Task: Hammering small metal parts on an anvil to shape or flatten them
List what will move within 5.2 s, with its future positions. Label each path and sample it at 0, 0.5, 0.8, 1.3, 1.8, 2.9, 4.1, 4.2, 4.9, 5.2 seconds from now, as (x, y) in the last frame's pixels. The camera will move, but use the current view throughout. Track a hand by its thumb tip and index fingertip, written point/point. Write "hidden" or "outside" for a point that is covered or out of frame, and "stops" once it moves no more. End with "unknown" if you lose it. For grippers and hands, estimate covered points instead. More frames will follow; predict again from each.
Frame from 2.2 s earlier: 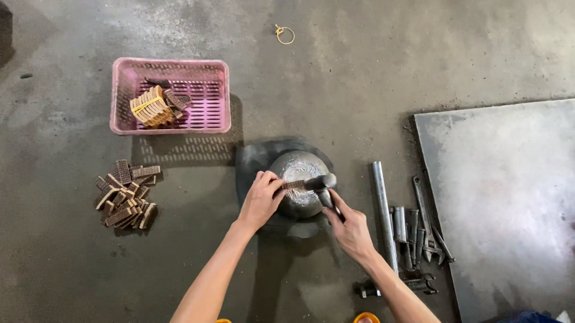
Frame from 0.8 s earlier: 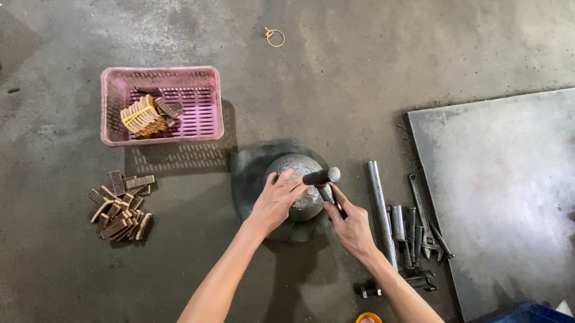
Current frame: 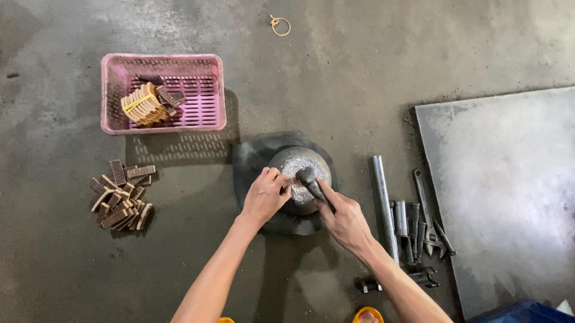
hammer with dark head: (314, 186) (321, 191) (319, 193) (323, 193) (326, 190) (311, 189) (314, 188) (311, 189) (311, 192) (331, 189)
small brown ribbed metal strip: (287, 182) (259, 147) hidden hidden hidden hidden hidden hidden hidden hidden
small brown ribbed metal strip: hidden hidden hidden (222, 168) (293, 180) (290, 183) (292, 183) (293, 182) hidden hidden
small brown ribbed metal strip: hidden hidden hidden (165, 179) (165, 179) (165, 179) (165, 179) (165, 179) (157, 176) (277, 176)
left hand: (287, 188)/(283, 186) (255, 155)/(251, 157) (150, 149)/(138, 137) (217, 179)/(222, 172) (288, 189)/(286, 180) (285, 188)/(282, 183) (289, 188)/(284, 185) (288, 189)/(284, 185) (164, 179)/(153, 176) (270, 182)/(274, 175)
right hand: (319, 207)/(318, 183) (322, 210)/(326, 186) (320, 212)/(323, 188) (325, 208)/(327, 193) (326, 206)/(330, 185) (317, 201)/(320, 180) (316, 205)/(318, 182) (318, 206)/(318, 183) (313, 210)/(316, 188) (333, 202)/(333, 189)

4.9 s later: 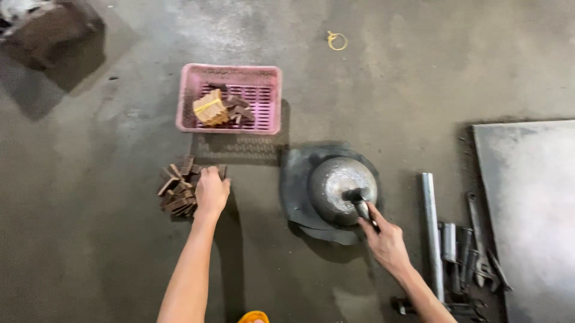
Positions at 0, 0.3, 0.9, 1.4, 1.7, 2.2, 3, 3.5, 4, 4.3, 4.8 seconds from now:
hammer with dark head: (361, 205) (382, 205) (370, 204) (365, 200) (368, 199) (384, 198) (370, 201) (370, 198) (369, 203) (364, 205) (366, 208)
small brown ribbed metal strip: (221, 173) (329, 186) (339, 189) (341, 192) (342, 191) (350, 192) (343, 193) (343, 191) (305, 140) hidden hidden
left hand: (225, 176)/(216, 173) (320, 190)/(324, 185) (338, 197)/(336, 190) (335, 197)/(334, 192) (335, 197)/(332, 194) (338, 196)/(342, 193) (339, 198)/(338, 192) (337, 199)/(335, 191) (308, 155)/(298, 150) (214, 156)/(209, 155) (224, 186)/(221, 175)
right hand: (361, 224)/(366, 202) (383, 218)/(384, 206) (368, 216)/(375, 196) (368, 213)/(372, 192) (373, 214)/(376, 190) (383, 213)/(389, 194) (371, 219)/(377, 198) (371, 216)/(375, 194) (370, 221)/(375, 201) (364, 223)/(371, 201) (365, 225)/(371, 204)

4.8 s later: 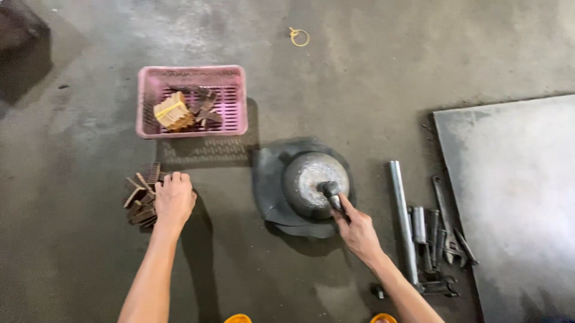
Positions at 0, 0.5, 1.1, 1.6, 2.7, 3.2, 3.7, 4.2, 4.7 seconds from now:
hammer with dark head: (334, 199) (363, 192) (331, 195) (335, 187) (347, 197) (337, 193) (349, 193) (342, 200) (350, 193)
small brown ribbed metal strip: (172, 180) (319, 183) (312, 187) (312, 185) (314, 187) (314, 186) (318, 185) (313, 189) (300, 181)
left hand: (190, 192)/(186, 181) (311, 191)/(308, 180) (309, 193)/(306, 186) (306, 193)/(302, 188) (311, 193)/(308, 186) (310, 194)/(305, 188) (312, 195)/(311, 183) (314, 195)/(311, 187) (293, 186)/(293, 181)
right hand: (334, 216)/(338, 195) (363, 202)/(364, 193) (337, 207)/(336, 190) (338, 207)/(338, 186) (342, 211)/(345, 191) (339, 207)/(342, 189) (349, 210)/(354, 189) (340, 212)/(345, 191) (351, 208)/(354, 189)

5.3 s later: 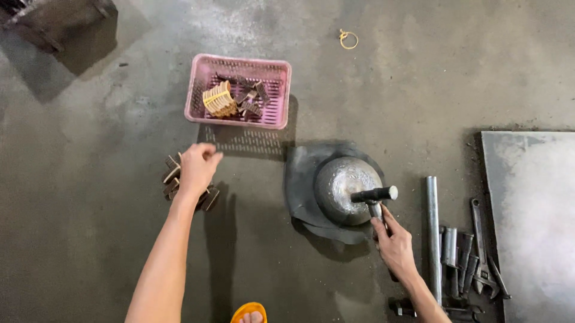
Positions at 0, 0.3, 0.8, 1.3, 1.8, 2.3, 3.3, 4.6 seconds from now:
hammer with dark head: (376, 208) (376, 207) (393, 208) (377, 206) (380, 208) (372, 201) (371, 201) (375, 203)
small brown ribbed metal strip: (209, 199) (210, 192) (347, 188) (351, 193) (351, 192) (346, 195) (347, 195) hidden
left hand: (221, 155)/(214, 150) (219, 196)/(211, 190) (340, 197)/(339, 186) (343, 198)/(342, 191) (343, 198)/(342, 192) (341, 201)/(337, 195) (339, 199)/(339, 192) (176, 154)/(171, 149)
right hand: (374, 223)/(379, 207) (374, 223)/(379, 208) (391, 219)/(394, 207) (376, 223)/(384, 204) (375, 220)/(383, 200) (377, 217)/(379, 194) (374, 219)/(379, 195) (373, 221)/(380, 203)

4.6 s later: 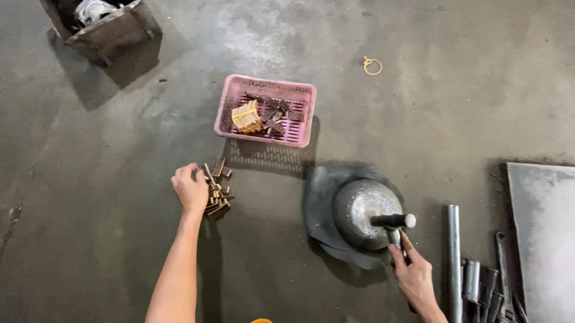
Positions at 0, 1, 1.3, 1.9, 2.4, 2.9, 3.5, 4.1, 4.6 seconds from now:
hammer with dark head: (394, 233) (398, 233) (407, 233) (390, 228) (396, 229) (406, 227) (397, 238) (389, 227) (384, 232)
small brown ribbed metal strip: (197, 175) (319, 193) (364, 215) (364, 218) (363, 218) (373, 216) (364, 221) (364, 216) hidden
left hand: (203, 171)/(198, 167) (306, 198)/(304, 192) (354, 214)/(355, 208) (360, 223)/(361, 216) (357, 218)/(356, 216) (364, 228)/(377, 224) (364, 224)/(360, 219) (360, 222)/(355, 217) (220, 142)/(210, 135)
right hand: (391, 251)/(399, 234) (398, 246)/(403, 233) (408, 246)/(411, 234) (392, 246)/(396, 224) (394, 245)/(400, 222) (402, 245)/(411, 224) (393, 252)/(402, 229) (394, 249)/(396, 225) (384, 253)/(392, 232)

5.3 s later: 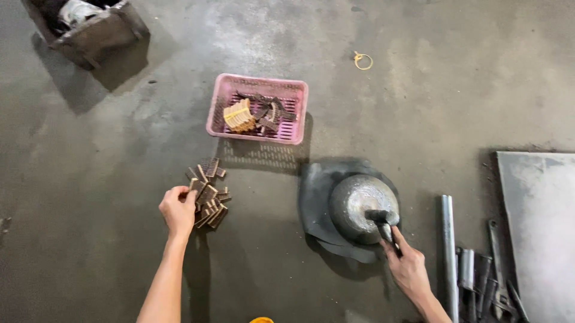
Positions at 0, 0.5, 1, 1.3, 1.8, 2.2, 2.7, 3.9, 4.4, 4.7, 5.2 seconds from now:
hammer with dark head: (384, 227) (411, 229) (396, 230) (394, 224) (388, 228) (409, 220) (399, 223) (390, 230) (390, 229) (396, 231) (415, 230)
small brown ribbed metal strip: (193, 187) (368, 208) (363, 212) (364, 216) (362, 217) (372, 209) (365, 211) hidden hidden hidden hidden
small brown ribbed metal strip: hidden (214, 195) (214, 195) (214, 195) (214, 195) (214, 195) (214, 195) hidden (191, 189) (200, 193) (370, 211)
left hand: (194, 195)/(190, 193) (361, 215)/(364, 209) (361, 217)/(360, 211) (358, 218)/(357, 213) (356, 221)/(353, 218) (360, 216)/(379, 215) (361, 215)/(363, 209) (208, 145)/(200, 140) (188, 187)/(192, 175) (210, 194)/(206, 190) (367, 220)/(368, 208)
right hand: (384, 247)/(392, 226) (411, 242)/(413, 229) (394, 245)/(402, 223) (393, 243)/(400, 220) (392, 242)/(398, 221) (405, 238)/(413, 217) (398, 242)/(406, 218) (389, 248)/(397, 227) (390, 247)/(396, 227) (394, 247)/(398, 234) (413, 243)/(419, 229)

